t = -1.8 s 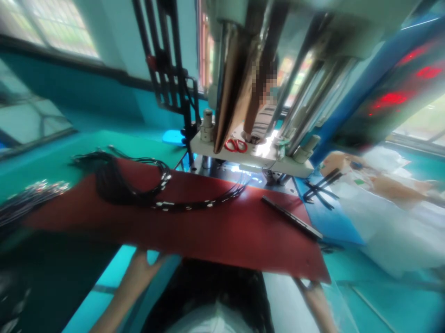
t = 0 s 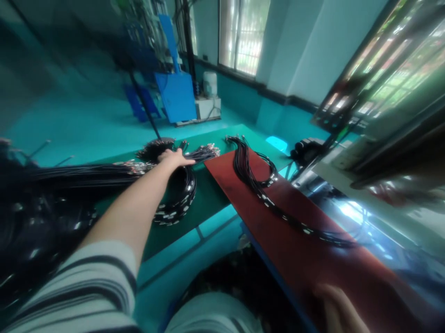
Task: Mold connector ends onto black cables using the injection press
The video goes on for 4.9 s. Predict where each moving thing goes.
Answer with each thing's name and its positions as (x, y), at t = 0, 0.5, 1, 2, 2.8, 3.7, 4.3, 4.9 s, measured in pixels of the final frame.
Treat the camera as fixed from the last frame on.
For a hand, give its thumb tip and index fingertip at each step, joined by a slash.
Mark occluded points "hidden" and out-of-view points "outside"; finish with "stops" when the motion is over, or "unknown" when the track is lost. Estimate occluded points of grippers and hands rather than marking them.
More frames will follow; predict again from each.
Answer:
black cable bundle with metal connectors: (179, 159) (178, 157) (155, 109) (350, 285) (354, 293) (333, 281) (333, 278) (340, 278)
left hand: (196, 160)/(178, 149) (188, 161)/(179, 154) (168, 116)/(157, 105) outside outside outside outside outside

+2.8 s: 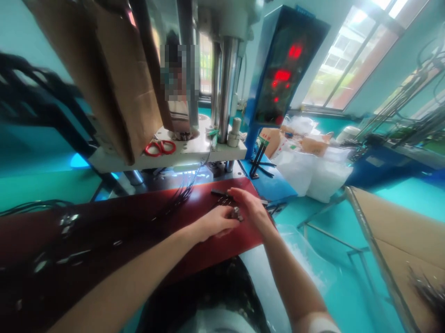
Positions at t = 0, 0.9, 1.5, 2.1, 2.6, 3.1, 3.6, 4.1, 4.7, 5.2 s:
black cable bundle with metal connectors: (174, 236) (166, 243) (164, 242) (169, 235) (172, 234) (171, 233) (169, 231) (171, 230) (167, 233) (167, 230)
left hand: (242, 223)/(236, 223) (236, 228)/(236, 233) (235, 227)/(234, 232) (233, 222)/(231, 225) (235, 220)/(234, 221) (235, 221)/(233, 224) (235, 211)/(232, 209) (235, 211)/(232, 217) (232, 211)/(232, 215) (234, 207)/(229, 210)
right hand: (245, 191)/(233, 188) (242, 211)/(234, 220) (237, 214)/(232, 222) (244, 215)/(238, 222) (245, 215)/(237, 221) (241, 215)/(233, 218) (241, 214)/(236, 221) (242, 215)/(239, 202) (236, 217)/(234, 203) (241, 216)/(238, 203)

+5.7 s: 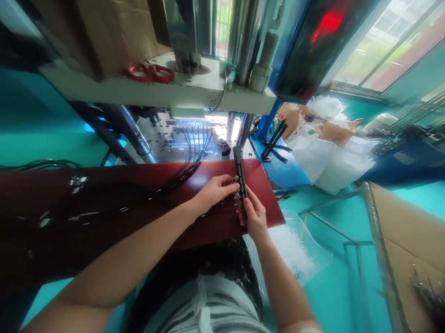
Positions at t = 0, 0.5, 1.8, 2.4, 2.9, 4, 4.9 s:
black cable bundle with white labels: (163, 188) (163, 188) (163, 188) (163, 188) (163, 188) (163, 188) (188, 176)
black cable bundle with metal connectors: (167, 204) (170, 203) (176, 209) (177, 209) (177, 211) (173, 226) (184, 224)
dark metal fixture bar: (241, 185) (243, 186) (242, 186) (238, 186) (239, 185) (223, 189) (232, 200)
left hand: (239, 184)/(236, 186) (241, 183)/(235, 185) (234, 176)/(226, 178) (231, 178)/(228, 180) (230, 171)/(226, 176) (206, 180)/(207, 179) (200, 163)/(194, 158)
right hand: (245, 199)/(244, 185) (247, 199)/(245, 186) (246, 200)/(244, 187) (242, 201)/(241, 186) (243, 200)/(242, 186) (227, 208)/(224, 194) unknown

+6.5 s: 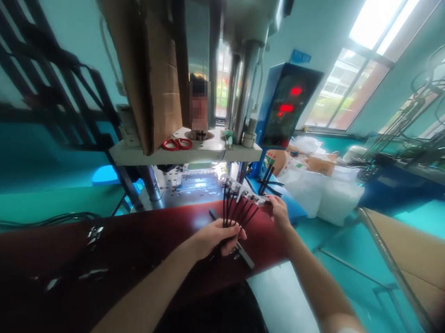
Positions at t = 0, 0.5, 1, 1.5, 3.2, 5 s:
black cable bundle with white labels: (224, 233) (228, 236) (227, 235) (133, 208) (58, 215) (58, 215)
black cable bundle with metal connectors: (191, 277) (191, 277) (191, 277) (191, 277) (191, 277) (154, 202)
dark metal fixture bar: (236, 244) (236, 244) (236, 244) (236, 244) (230, 232) hidden
dark metal fixture bar: (248, 193) (251, 216) stops
pale plastic molding runner: (240, 190) (251, 199) (328, 204) hidden hidden hidden
left hand: (241, 229)/(244, 240) (249, 233)/(249, 243) (250, 236)/(248, 246) (122, 181)/(138, 185) (35, 185)/(20, 180) (176, 189)/(179, 192)
right hand: (268, 196)/(267, 197) (270, 218)/(267, 209) (316, 195)/(313, 197) unknown

